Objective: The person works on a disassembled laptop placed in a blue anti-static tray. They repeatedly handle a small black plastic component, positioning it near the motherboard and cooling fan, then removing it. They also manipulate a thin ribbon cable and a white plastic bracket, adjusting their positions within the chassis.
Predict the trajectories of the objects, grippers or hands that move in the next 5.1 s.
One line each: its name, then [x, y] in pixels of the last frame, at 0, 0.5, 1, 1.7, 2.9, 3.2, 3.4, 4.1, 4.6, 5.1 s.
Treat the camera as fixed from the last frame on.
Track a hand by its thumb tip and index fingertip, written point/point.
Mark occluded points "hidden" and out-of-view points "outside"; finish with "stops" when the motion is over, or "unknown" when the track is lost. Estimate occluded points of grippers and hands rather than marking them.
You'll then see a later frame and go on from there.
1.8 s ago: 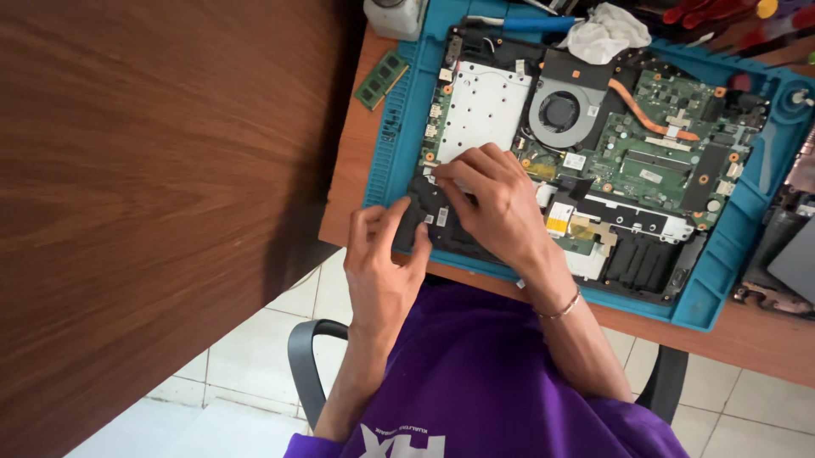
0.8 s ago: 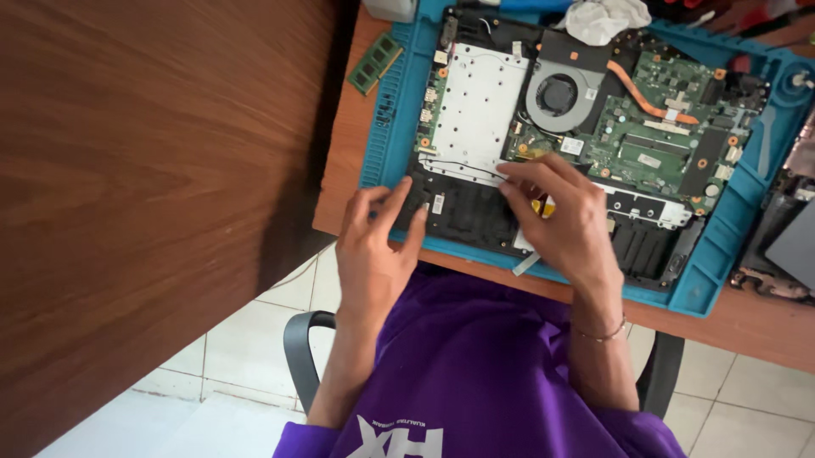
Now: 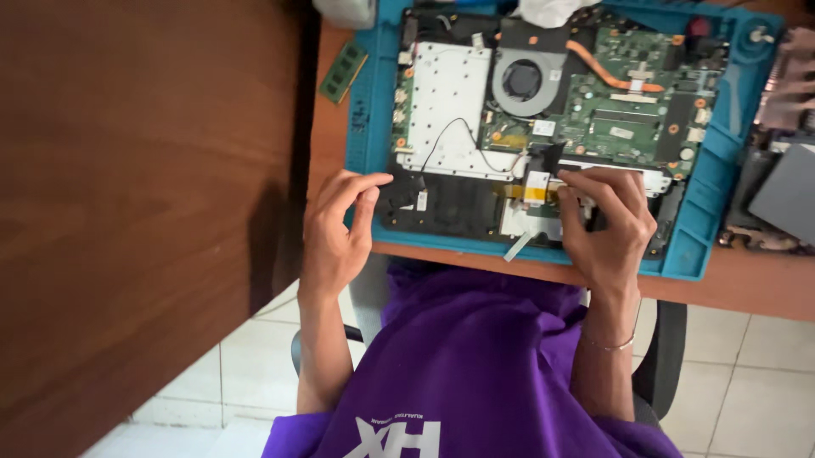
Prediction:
small black plastic speaker module: [388, 198] [397, 209] [412, 225] [403, 207] [389, 202] stops
thin black speaker wire: [458, 121] [456, 147] [464, 160] [467, 149] [498, 183] [501, 185] [502, 183] [495, 184] [505, 184] [495, 183]
left hand: [376, 189]/[386, 179] [393, 182]/[394, 185] [419, 200]/[409, 209] [404, 185]/[395, 187] [481, 176]/[479, 178] [479, 189]/[485, 187] [469, 189]/[486, 187] [471, 185]/[483, 184] [475, 180]/[484, 182] [468, 174]/[484, 172]
right hand: [565, 188]/[565, 175] [560, 186]/[567, 165] [514, 190]/[517, 159] [516, 203]/[504, 180] [521, 220]/[517, 204] [524, 220]/[510, 197] [522, 226]/[504, 200] [521, 224]/[505, 188] [527, 225]/[504, 189] [522, 227]/[499, 194]

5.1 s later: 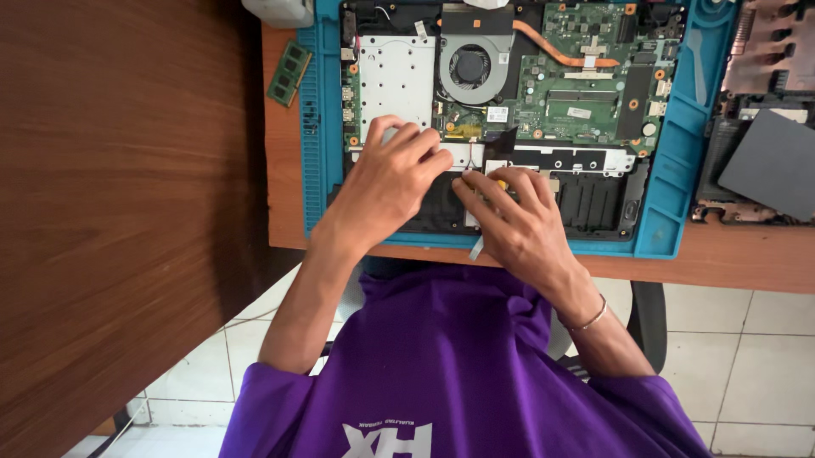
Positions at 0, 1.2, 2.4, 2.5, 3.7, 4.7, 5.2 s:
thin black speaker wire: [456, 170] [442, 171] [447, 173] [445, 173] hidden [474, 157] [475, 156]
left hand: [427, 163]/[444, 160] [411, 169]/[421, 172] [420, 174]/[420, 172] [425, 175]/[423, 175] [460, 166]/[475, 143] [463, 164]/[473, 139] [465, 153]/[467, 140]
right hand: [489, 214]/[461, 183] [490, 207]/[463, 175] [503, 198]/[478, 166] [502, 197]/[477, 163] [500, 202]/[478, 166] [484, 149]/[485, 139] [482, 150]/[486, 139]

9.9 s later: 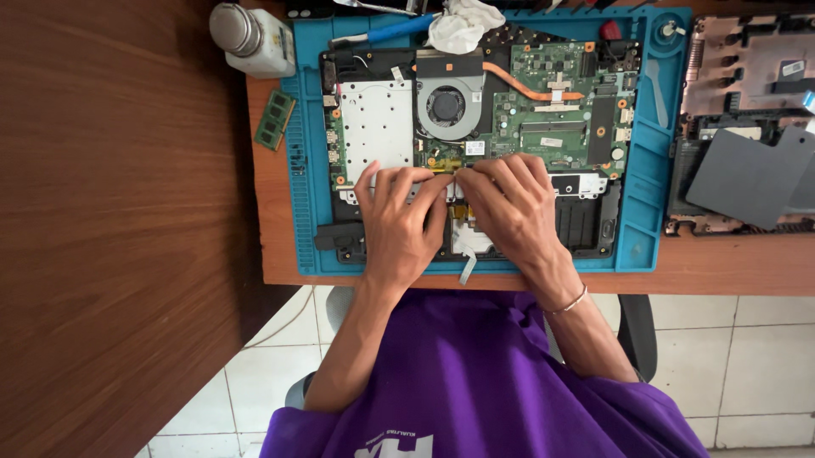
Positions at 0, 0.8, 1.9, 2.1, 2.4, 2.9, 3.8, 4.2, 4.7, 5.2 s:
small black plastic speaker module: [340, 235] [340, 235] [338, 233] [345, 230] [359, 229] [334, 231] [334, 265] [365, 284] [390, 280] [362, 259]
thin black speaker wire: [455, 186] [453, 185] [399, 193] [401, 192] [406, 183] [397, 187] [395, 194] [395, 197] stops
left hand: [443, 193]/[447, 179] [440, 192]/[444, 177] [357, 214]/[351, 194] [359, 223]/[348, 199] [370, 240]/[355, 213] [345, 232]/[334, 224] [338, 258]/[346, 245] [376, 278]/[388, 274] [399, 277]/[411, 273] [366, 259]/[377, 247]
right hand: [464, 182]/[463, 171] [464, 180]/[463, 169] [453, 199]/[454, 192] [443, 213]/[437, 203] [436, 219]/[424, 202] [432, 223]/[415, 204] [426, 225]/[408, 200] [425, 227]/[410, 201] [424, 225]/[406, 205] [422, 227]/[406, 207]

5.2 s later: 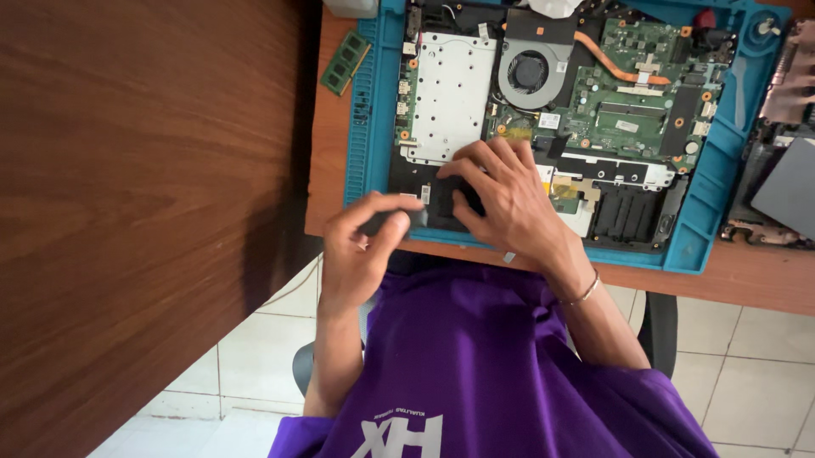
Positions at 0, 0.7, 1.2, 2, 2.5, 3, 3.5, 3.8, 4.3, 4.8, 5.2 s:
small black plastic speaker module: [392, 220] [387, 187] [388, 208] [392, 239] [396, 248] [409, 251] [389, 226] [385, 216] [388, 222] [401, 218] [411, 219]
thin black speaker wire: [432, 164] [438, 164] [443, 164] [459, 165] [459, 165] [459, 165] [459, 165] [459, 165] [459, 165] [443, 163] [443, 163]
left hand: [403, 217]/[416, 206] [401, 180]/[408, 164] [409, 201]/[416, 186] [413, 233]/[422, 225] [417, 245]/[424, 235] [429, 252]/[436, 243] [408, 220]/[414, 206] [403, 214]/[409, 199] [411, 223]/[409, 207] [414, 228]/[427, 216] [412, 229]/[427, 218]
right hand: [459, 197]/[447, 173] [460, 201]/[450, 191] [456, 205]/[451, 184] [452, 221]/[442, 209] [452, 230]/[438, 211] [455, 236]/[442, 211] [459, 240]/[441, 210] [465, 234]/[442, 208] [477, 229]/[449, 204] [485, 199]/[436, 165] [484, 196]/[431, 162]

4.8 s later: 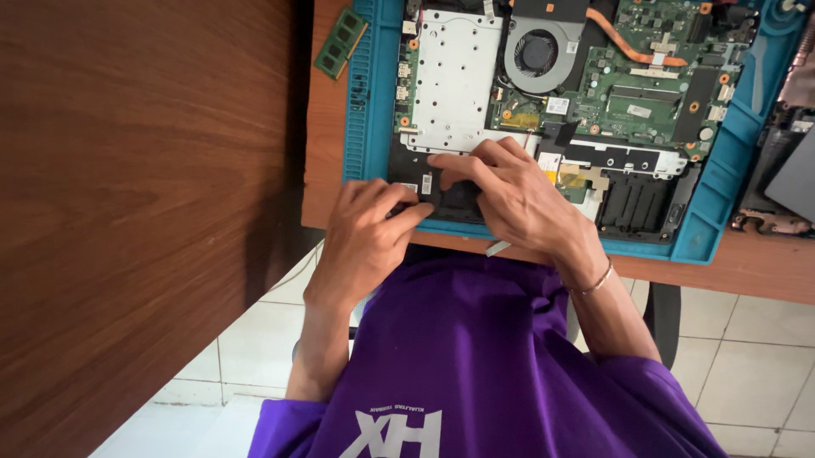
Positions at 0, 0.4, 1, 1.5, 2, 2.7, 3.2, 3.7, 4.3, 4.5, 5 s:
small black plastic speaker module: [400, 210] [410, 210] [413, 208] [413, 206] [410, 209] [407, 213] [387, 216] [386, 207] [387, 220] [387, 223] [389, 230]
thin black speaker wire: [443, 153] [443, 153] [437, 152] [464, 156] stops
left hand: [413, 219]/[427, 207] [411, 220]/[426, 210] [412, 215]/[433, 201] [417, 213]/[436, 201] [431, 205]/[433, 197] [427, 224]/[435, 212] [398, 222]/[392, 200] [400, 208]/[395, 188] [401, 217]/[397, 203] [401, 219]/[397, 205] [402, 228]/[404, 213]
right hand: [486, 190]/[436, 155] [485, 186]/[431, 152] [503, 196]/[447, 149] [510, 194]/[465, 135] [514, 196]/[474, 129] [481, 237]/[449, 210] [479, 234]/[444, 210] [481, 235]/[442, 206] [479, 237]/[440, 203] [477, 235]/[440, 201] [479, 238]/[431, 208]

